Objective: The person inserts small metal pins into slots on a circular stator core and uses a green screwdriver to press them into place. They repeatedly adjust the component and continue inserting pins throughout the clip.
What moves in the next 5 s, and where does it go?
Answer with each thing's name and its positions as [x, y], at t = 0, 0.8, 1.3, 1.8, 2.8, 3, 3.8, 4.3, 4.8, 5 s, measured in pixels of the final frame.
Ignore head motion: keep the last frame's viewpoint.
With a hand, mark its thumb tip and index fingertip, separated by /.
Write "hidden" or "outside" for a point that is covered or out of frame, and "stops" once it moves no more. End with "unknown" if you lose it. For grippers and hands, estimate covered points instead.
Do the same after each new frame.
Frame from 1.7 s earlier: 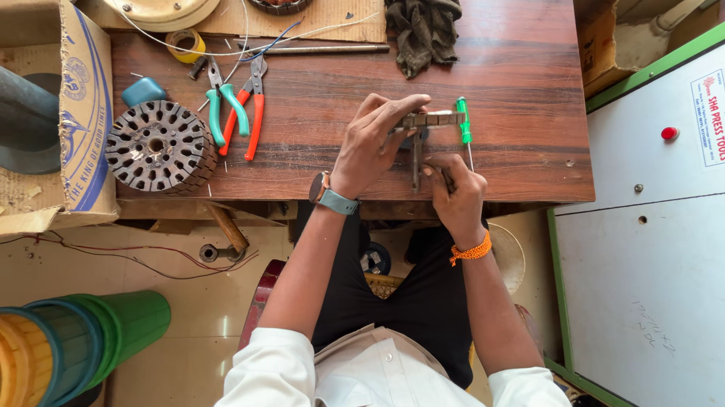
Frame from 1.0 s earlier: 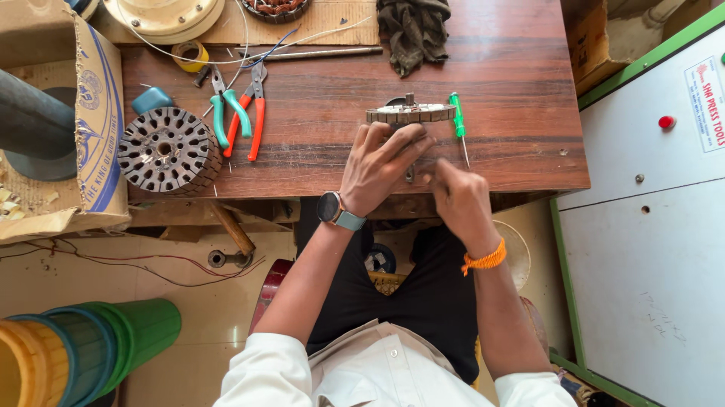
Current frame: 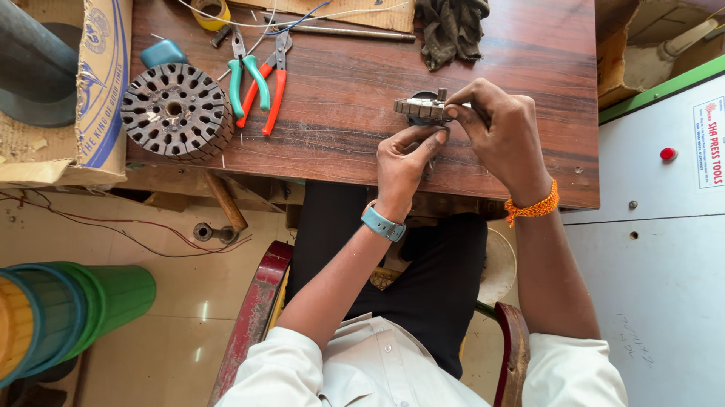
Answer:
thin copper wire: hidden hidden hidden [456, 130] [474, 153] [468, 133] [447, 80] [454, 76] [511, 91] [503, 117]
left hand: [441, 134]/[443, 130] [449, 130]/[450, 94] [451, 134]/[459, 103] [447, 132]/[455, 96] [441, 138]/[439, 129] [439, 136]/[439, 132] [436, 123]/[436, 119] [435, 124]/[433, 125] [452, 127]/[461, 98] [449, 128]/[457, 102]
right hand: [449, 104]/[454, 102] [475, 81]/[477, 80] [478, 108]/[478, 109] [463, 142]/[464, 143] [518, 168]/[507, 178] [492, 118]/[492, 124] [450, 54]/[453, 58] [472, 42]/[475, 47] [547, 82]/[542, 88] [524, 113]/[525, 122]

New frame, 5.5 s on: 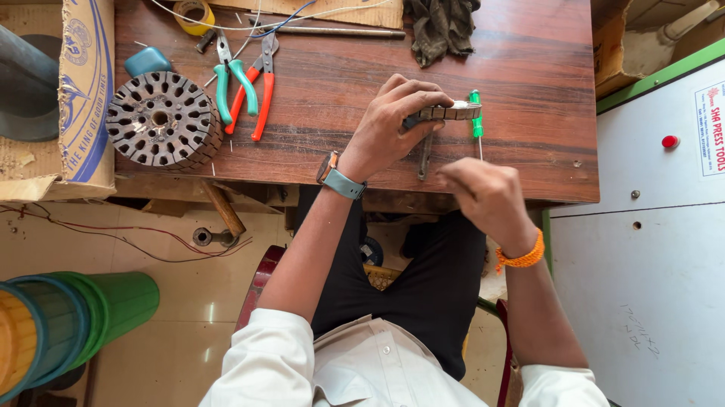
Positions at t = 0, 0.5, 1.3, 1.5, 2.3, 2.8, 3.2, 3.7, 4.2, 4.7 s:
thin copper wire: hidden hidden hidden [444, 85] hidden hidden hidden hidden hidden [463, 76]
left hand: [440, 128]/[447, 101] [433, 167]/[443, 153] [426, 133]/[423, 139] [430, 125]/[426, 129] [439, 128]/[446, 101] [438, 127]/[446, 100] [435, 144]/[450, 121] [434, 147]/[432, 141] [427, 135]/[427, 137] [426, 128]/[421, 124]
right hand: [444, 175]/[445, 172] [449, 195]/[449, 187] [441, 81]/[446, 79] [449, 66]/[454, 64] [485, 116]/[487, 112] [453, 141]/[456, 140] [442, 161]/[443, 161] [459, 122]/[467, 121] [440, 79]/[450, 79] [487, 53]/[491, 56]

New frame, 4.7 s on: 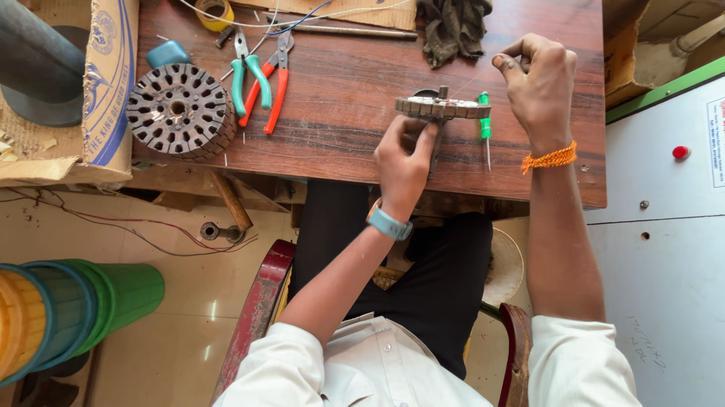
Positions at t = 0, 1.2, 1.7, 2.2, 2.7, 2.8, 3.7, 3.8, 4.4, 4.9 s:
thin copper wire: [473, 77] hidden hidden [460, 144] hidden hidden hidden [476, 79] hidden hidden
left hand: [435, 125]/[430, 122] [450, 135]/[463, 96] [433, 173]/[448, 153] [443, 146]/[439, 139] [435, 132]/[434, 132] [435, 128]/[433, 129] [449, 122]/[452, 94] [445, 122]/[450, 94] [444, 126]/[449, 97] [443, 127]/[447, 98]
right hand: [497, 55]/[501, 58] [442, 168]/[445, 163] [446, 196]/[448, 191] [475, 148]/[478, 148] [448, 87]/[454, 88] [448, 81]/[455, 81] [483, 63]/[487, 64] [497, 57]/[500, 58] [492, 109]/[497, 111] [440, 163]/[443, 160]

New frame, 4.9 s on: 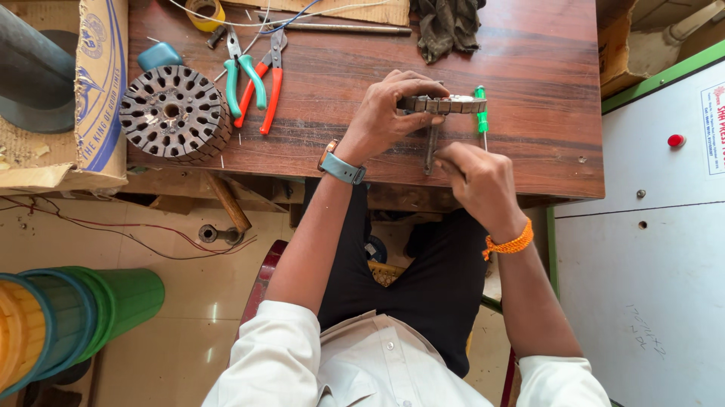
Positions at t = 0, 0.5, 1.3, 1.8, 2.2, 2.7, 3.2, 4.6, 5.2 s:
thin copper wire: hidden hidden [455, 136] hidden hidden hidden [461, 72] [470, 108] hidden
left hand: [440, 123]/[443, 93] [439, 122]/[442, 92] [442, 141]/[440, 136] [435, 132]/[437, 130] [431, 132]/[436, 131] [429, 126]/[433, 126] [438, 123]/[431, 119] [442, 120]/[449, 92] [441, 119]/[448, 91]
right hand: [438, 159]/[441, 155] [441, 176]/[440, 170] [467, 129]/[471, 128] [449, 90]/[456, 91] [446, 82]/[451, 85] [447, 72]/[455, 73] [478, 48]/[482, 51] [479, 116]/[483, 120] [465, 140]/[466, 138]

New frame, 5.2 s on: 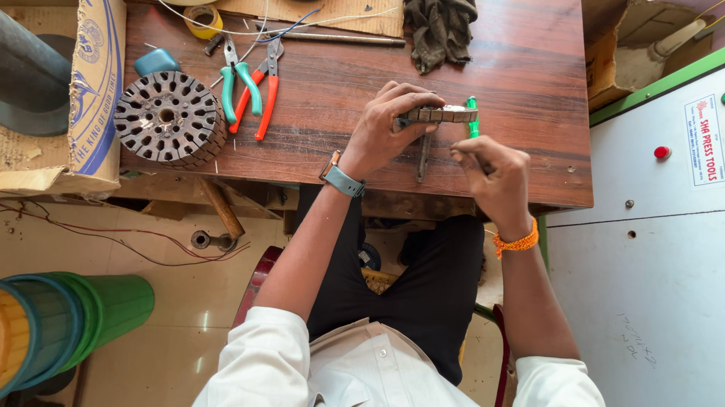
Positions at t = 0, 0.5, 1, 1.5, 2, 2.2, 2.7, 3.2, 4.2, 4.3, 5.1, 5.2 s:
left hand: [434, 128]/[440, 101] [434, 129]/[440, 102] [434, 128]/[440, 101] [434, 128]/[440, 101] [433, 128]/[440, 97] [439, 141]/[448, 117] [438, 150]/[433, 139] [424, 133]/[424, 130] [433, 130]/[440, 100] [433, 129]/[440, 99] [432, 167]/[437, 153] [434, 155]/[432, 145]
right hand: [457, 148]/[457, 147] [464, 143]/[461, 139] [449, 159]/[445, 151] [443, 159]/[445, 149] [440, 161]/[438, 158] [442, 166]/[438, 160] [459, 148]/[463, 142] [440, 94]/[443, 93] [469, 106]/[472, 104] [462, 119]/[463, 116] [450, 178]/[450, 171] [460, 169]/[462, 163]

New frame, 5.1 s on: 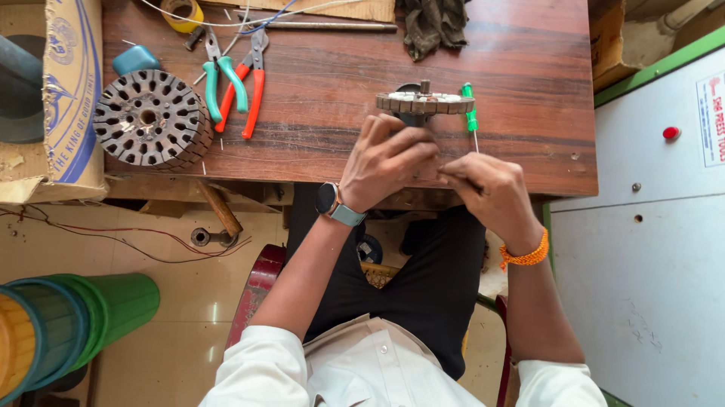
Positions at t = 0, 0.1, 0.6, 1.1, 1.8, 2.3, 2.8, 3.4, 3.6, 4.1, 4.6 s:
left hand: [428, 161]/[431, 147] [429, 149]/[426, 139] [424, 129]/[421, 125] [423, 122]/[417, 121] [435, 121]/[436, 92] [431, 121]/[436, 93] [417, 156]/[436, 135] [421, 133]/[418, 132] [418, 126]/[417, 127] [432, 130]/[429, 106] [436, 124]/[440, 95]
right hand: [446, 173]/[446, 166] [456, 164]/[458, 157] [434, 83]/[440, 83] [444, 57]/[449, 56] [493, 94]/[499, 96] [446, 148]/[448, 144] [432, 170]/[429, 161] [435, 95]/[439, 91] [433, 82]/[435, 81] [466, 58]/[467, 56] [461, 106]/[464, 104]

